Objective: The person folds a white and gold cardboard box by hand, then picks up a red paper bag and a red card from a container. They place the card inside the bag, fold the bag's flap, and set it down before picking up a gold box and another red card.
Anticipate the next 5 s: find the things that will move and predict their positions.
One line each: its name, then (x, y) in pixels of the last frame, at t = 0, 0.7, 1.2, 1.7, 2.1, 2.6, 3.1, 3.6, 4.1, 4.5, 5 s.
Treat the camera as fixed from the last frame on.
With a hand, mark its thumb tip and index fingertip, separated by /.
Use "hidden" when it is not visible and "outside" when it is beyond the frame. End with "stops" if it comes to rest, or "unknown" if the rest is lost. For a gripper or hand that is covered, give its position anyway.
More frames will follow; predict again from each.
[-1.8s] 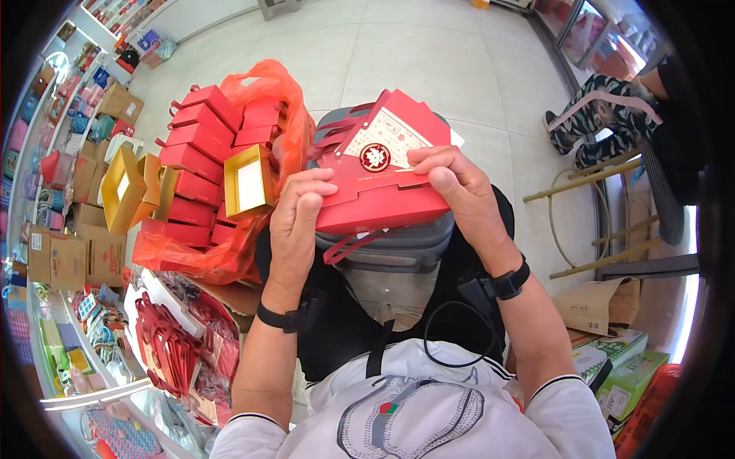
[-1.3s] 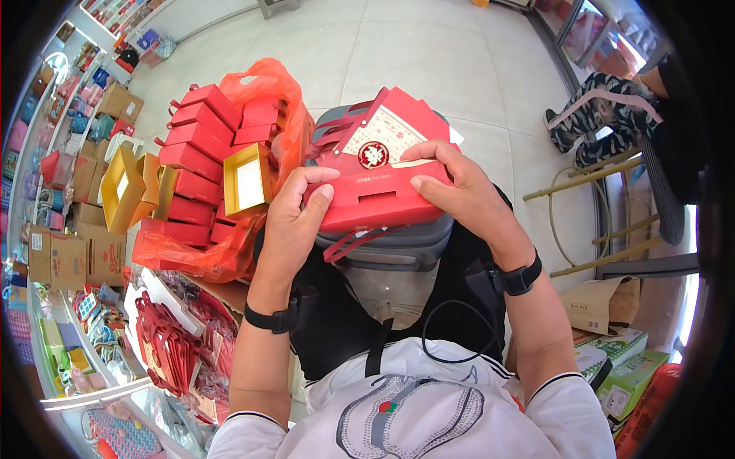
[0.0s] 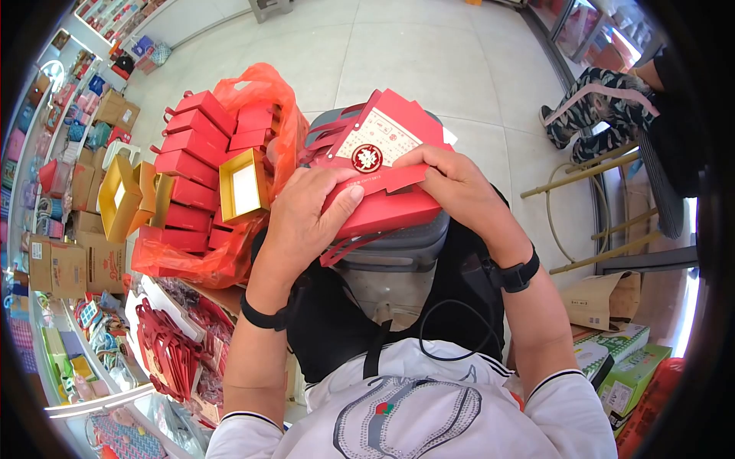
red gift bag sleeve with ribbon handles: (382, 201) (381, 205) (376, 206) (383, 202) (371, 207) (371, 209) (357, 187) (376, 180) (400, 169) (409, 184) (398, 184)
gold and white cardboard tray: (243, 186) (243, 186) (243, 186) (243, 186) (243, 186) (243, 186) (243, 186) (243, 186) (243, 186) (240, 186) (268, 145)
left hand: (357, 190)/(350, 175) (347, 191)/(351, 181) (363, 220)/(339, 168) (372, 227)/(370, 199) (359, 252)/(315, 169) (319, 210)/(320, 189) (336, 243)/(290, 195) (330, 218)/(287, 181) (221, 187)/(208, 181) (221, 200)/(215, 205) (242, 180)/(243, 168)
right hand: (418, 173)/(398, 175) (406, 189)/(405, 178) (406, 176)/(403, 174) (405, 175)/(401, 175) (412, 156)/(399, 165) (416, 152)/(398, 167) (472, 130)/(433, 133) (428, 161)/(403, 148) (444, 154)/(420, 152) (451, 163)/(424, 167) (439, 164)/(414, 160)

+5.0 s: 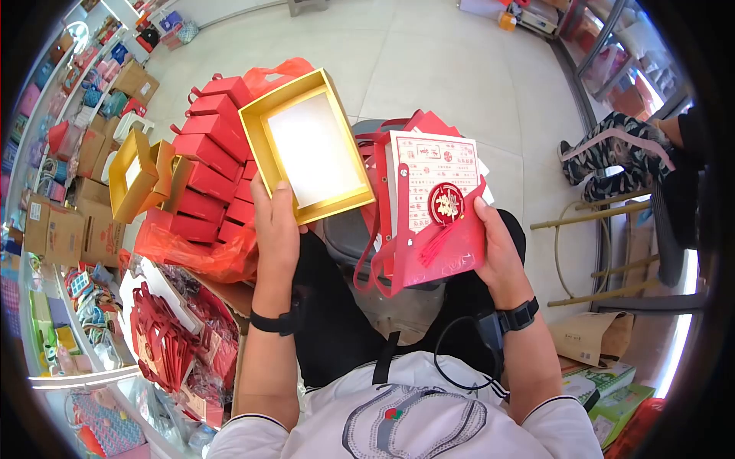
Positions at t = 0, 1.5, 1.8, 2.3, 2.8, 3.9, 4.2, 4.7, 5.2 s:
red gift bag sleeve with ribbon handles: (436, 209) (441, 220) (429, 226) (399, 192) (269, 149) (242, 74) stops
gold and white cardboard tray: (308, 147) (356, 226) (350, 241) hidden hidden hidden hidden hidden hidden
left hand: (280, 181)/(279, 167) (331, 252)/(319, 222) (314, 210)/(296, 182) (316, 210)/(348, 167) (219, 156)/(248, 140) (262, 202)/(261, 199) stops
right hand: (479, 197)/(454, 188) (483, 214)/(468, 199) (472, 220)/(456, 204) (447, 174)/(425, 166) (300, 174)/(259, 123) (238, 74)/(252, 64) (234, 75)/(246, 66) (235, 70)/(242, 62) (223, 85)/(235, 82)

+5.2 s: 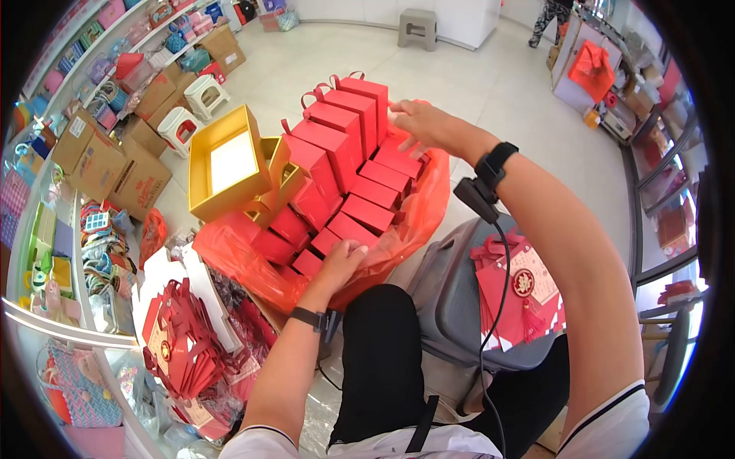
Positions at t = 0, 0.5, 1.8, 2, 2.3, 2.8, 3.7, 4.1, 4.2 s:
gold and white cardboard tray: (229, 162) (229, 162) (455, 252) (394, 238) (369, 247) (374, 256) stops
red gift bag sleeve with ribbon handles: (520, 289) (520, 289) (520, 289) (520, 289) (520, 289) (521, 285) (537, 338) (522, 356) (520, 355)
left hand: (364, 249)/(360, 247) (217, 232)/(215, 216) (434, 310)/(438, 302) (379, 277)/(382, 271) (360, 268)/(363, 252) (483, 294)/(481, 271) (520, 330)/(526, 303) (512, 324)/(504, 298) (506, 315)/(501, 295)
right hand: (390, 114)/(390, 112) (504, 299)/(481, 277) (578, 302)/(586, 288) (572, 304)/(578, 291) (568, 295)/(576, 285) (565, 291)/(574, 289) (584, 335)/(567, 331) (575, 348)/(559, 350) (573, 350)/(557, 351)

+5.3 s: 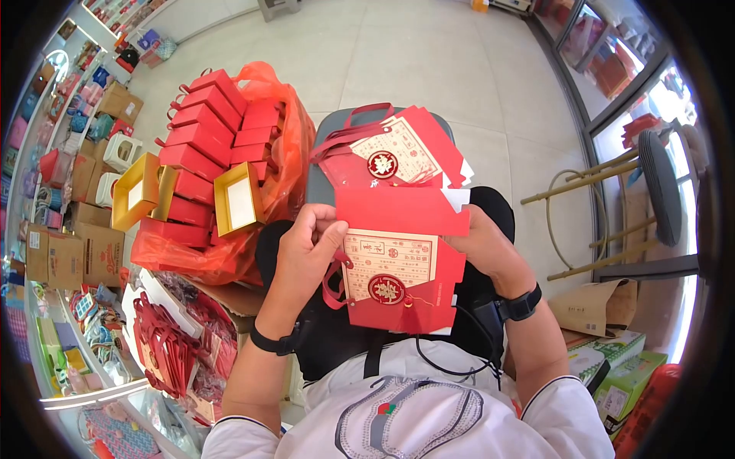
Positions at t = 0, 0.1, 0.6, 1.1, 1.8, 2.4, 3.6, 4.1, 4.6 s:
red gift bag sleeve with ribbon handles: (400, 259) (399, 256) (402, 317) (360, 236) (370, 176) (412, 125) (387, 185) (399, 194) (405, 203)
left hand: (344, 226)/(336, 210) (356, 238)/(331, 197) (408, 317)/(398, 233) (310, 196)/(321, 188) (315, 180)/(315, 155) (431, 243)/(368, 150) (329, 160)/(331, 140) (400, 178)/(393, 165) (405, 186)/(395, 187)
right hand: (429, 231)/(420, 224) (428, 231)/(421, 225) (404, 271)/(391, 255) (484, 191)/(426, 195) (433, 206)/(421, 195) (427, 205)/(428, 168) (449, 151)/(435, 134) (435, 169)/(431, 143) (446, 188)/(432, 164)

